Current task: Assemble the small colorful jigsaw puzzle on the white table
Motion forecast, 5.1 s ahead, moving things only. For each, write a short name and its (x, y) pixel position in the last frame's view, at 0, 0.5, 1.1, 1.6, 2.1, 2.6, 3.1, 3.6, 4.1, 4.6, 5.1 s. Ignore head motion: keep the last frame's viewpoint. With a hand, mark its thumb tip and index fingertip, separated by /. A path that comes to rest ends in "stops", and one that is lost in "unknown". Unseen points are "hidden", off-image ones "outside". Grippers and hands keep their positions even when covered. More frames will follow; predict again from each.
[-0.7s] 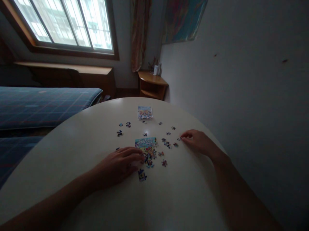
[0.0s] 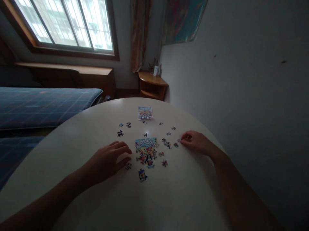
small pinkish jigsaw piece: (179, 141) (171, 149) (164, 158) (166, 165) (165, 161) (164, 163) stops
small pale blue jigsaw piece: (168, 133) (168, 133) (168, 133) (168, 133) (168, 133) (168, 133) (168, 133) (169, 134) (170, 136) (169, 137) (156, 144)
left hand: (130, 158)/(131, 156) (138, 172)/(148, 161) (156, 225)/(171, 183) (159, 229)/(173, 184) unknown
right hand: (182, 141)/(182, 141) (172, 150)/(171, 150) (166, 160)/(164, 160) (169, 168)/(168, 169) (170, 162)/(167, 163) (168, 162)/(167, 163) (168, 162)/(166, 163) (170, 134)/(168, 132) (172, 137)/(172, 137) (170, 138)/(170, 138) (157, 146)/(155, 144)

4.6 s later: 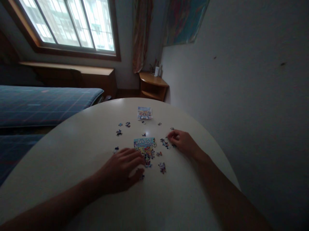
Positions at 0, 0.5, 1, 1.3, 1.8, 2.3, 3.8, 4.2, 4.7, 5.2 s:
small pale blue jigsaw piece: (167, 137) (153, 144) (136, 157) (131, 159) (125, 162) (125, 162) (126, 164) (128, 163) (130, 162) (134, 154)
small multicolored jigsaw section: (126, 166) (126, 166) (126, 166) (126, 166) (126, 166) (124, 167) (126, 168) (127, 168) (131, 164) (136, 157)
left hand: (141, 170)/(143, 168) (123, 164)/(124, 162) (127, 164)/(129, 162) (126, 160)/(127, 163) (121, 162)/(120, 166) (119, 164)/(119, 166) (123, 163)/(125, 165) (124, 161)/(125, 164) (126, 159)/(128, 161) (131, 156)/(132, 156)
right hand: (169, 138)/(168, 138) (155, 146)/(153, 144) (140, 160)/(138, 160) (135, 160)/(134, 159) (128, 190)/(126, 172) (127, 196)/(125, 172) (131, 187)/(127, 174) (134, 170)/(132, 164) (135, 166)/(134, 166) (140, 153)/(139, 149)

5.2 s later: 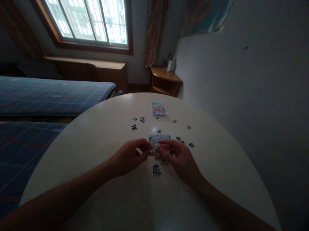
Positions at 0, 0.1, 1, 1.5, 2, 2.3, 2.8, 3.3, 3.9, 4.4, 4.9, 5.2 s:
small pale blue jigsaw piece: (154, 151) (155, 150) (156, 153) (156, 152) (156, 153) (156, 154) (156, 153) (157, 154) (157, 153) (157, 157) (156, 158) (155, 159)
small multicolored jigsaw section: (155, 153) (156, 155) (157, 158) (157, 156) (157, 157) (157, 157) (157, 156) (158, 158) (157, 157) (157, 161) (156, 163) (155, 164)
left hand: (149, 152)/(151, 152) (152, 154)/(152, 152) (155, 159)/(154, 157) (156, 156)/(154, 155) (156, 161)/(153, 158) (156, 159)/(153, 157) (157, 157)/(153, 155) (156, 157)/(155, 156) (155, 155)/(156, 156) (153, 159)/(154, 159) (152, 159)/(152, 160) (151, 159)/(153, 157)
right hand: (159, 150)/(157, 146) (157, 151)/(155, 147) (158, 155)/(158, 154) (158, 154)/(157, 152) (158, 154)/(159, 154) (159, 156)/(158, 154) (160, 155)/(160, 155) (160, 157)/(161, 157) (159, 157)/(159, 152) (161, 163)/(161, 157) (159, 174)/(162, 168) (159, 174)/(157, 161)

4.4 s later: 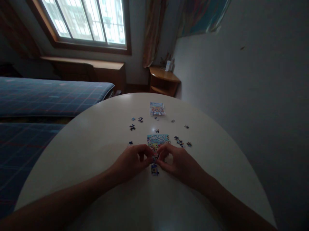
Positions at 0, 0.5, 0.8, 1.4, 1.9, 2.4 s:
small multicolored jigsaw section: (155, 160) (154, 163) (153, 164) (152, 165) stops
left hand: (151, 159)/(152, 159) (150, 159)/(150, 159) (149, 159)/(151, 157) (148, 162)/(149, 162) (145, 159)/(147, 161) (147, 165)/(147, 163)
right hand: (158, 162)/(158, 156) (157, 173)/(160, 167) (157, 174)/(155, 160) (156, 178)/(155, 170) (154, 180)/(154, 172) (152, 178)/(152, 171)

